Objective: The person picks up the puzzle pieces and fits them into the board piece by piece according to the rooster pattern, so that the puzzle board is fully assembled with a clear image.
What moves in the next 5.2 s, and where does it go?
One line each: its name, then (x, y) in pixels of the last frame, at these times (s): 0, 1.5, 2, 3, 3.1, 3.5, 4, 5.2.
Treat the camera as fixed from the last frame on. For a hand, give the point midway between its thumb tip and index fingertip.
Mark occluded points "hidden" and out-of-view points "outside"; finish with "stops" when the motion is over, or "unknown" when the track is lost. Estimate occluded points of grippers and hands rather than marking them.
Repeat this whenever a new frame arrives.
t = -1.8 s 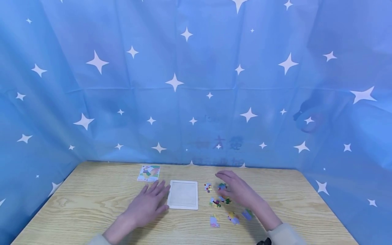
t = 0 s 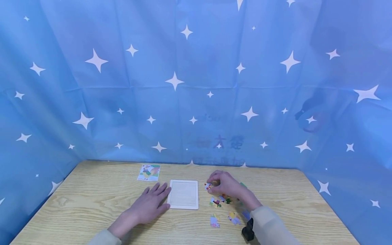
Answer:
multicolored rooster-head corner puzzle piece: (208, 186) (207, 185) (201, 184) (182, 183) (182, 183) (177, 183) stops
right hand: (211, 188) (211, 183) (207, 181) (187, 179) (186, 179) (183, 180) (181, 181) (179, 185)

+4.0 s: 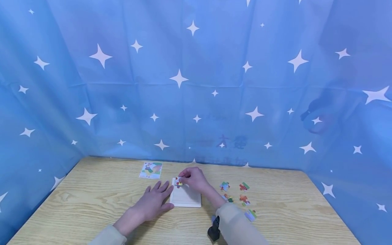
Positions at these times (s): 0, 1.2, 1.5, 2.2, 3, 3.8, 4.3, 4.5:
right hand: (184, 180) (182, 184) (181, 185) (180, 185) (180, 185) (214, 172) (228, 181) (229, 184)

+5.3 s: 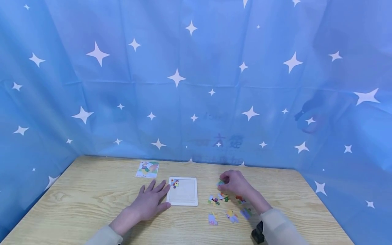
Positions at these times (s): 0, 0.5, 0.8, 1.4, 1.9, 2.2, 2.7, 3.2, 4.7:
blue-green edge puzzle piece: (221, 184) (222, 183) (222, 183) (221, 181) (221, 180) (220, 180) (215, 178) (206, 170) (182, 180)
right hand: (223, 184) (224, 184) (224, 184) (224, 183) (224, 182) (224, 180) (219, 176) (210, 167) (186, 177)

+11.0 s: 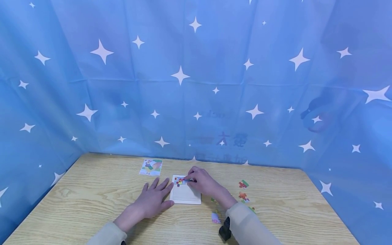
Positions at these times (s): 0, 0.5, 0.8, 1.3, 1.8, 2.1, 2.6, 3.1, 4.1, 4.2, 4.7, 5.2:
right hand: (190, 182) (190, 182) (190, 182) (190, 183) (190, 183) (192, 178) (230, 170) (247, 182) (247, 184) stops

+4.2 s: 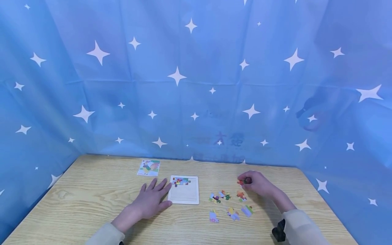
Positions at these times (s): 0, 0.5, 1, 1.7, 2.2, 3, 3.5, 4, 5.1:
red-green corner puzzle piece: (242, 182) (242, 182) (243, 181) (243, 183) (238, 177) (214, 176) (199, 179) (191, 180) (191, 181)
right hand: (244, 184) (245, 185) (246, 185) (247, 184) (243, 178) (219, 176) (204, 179) (196, 180) (195, 180)

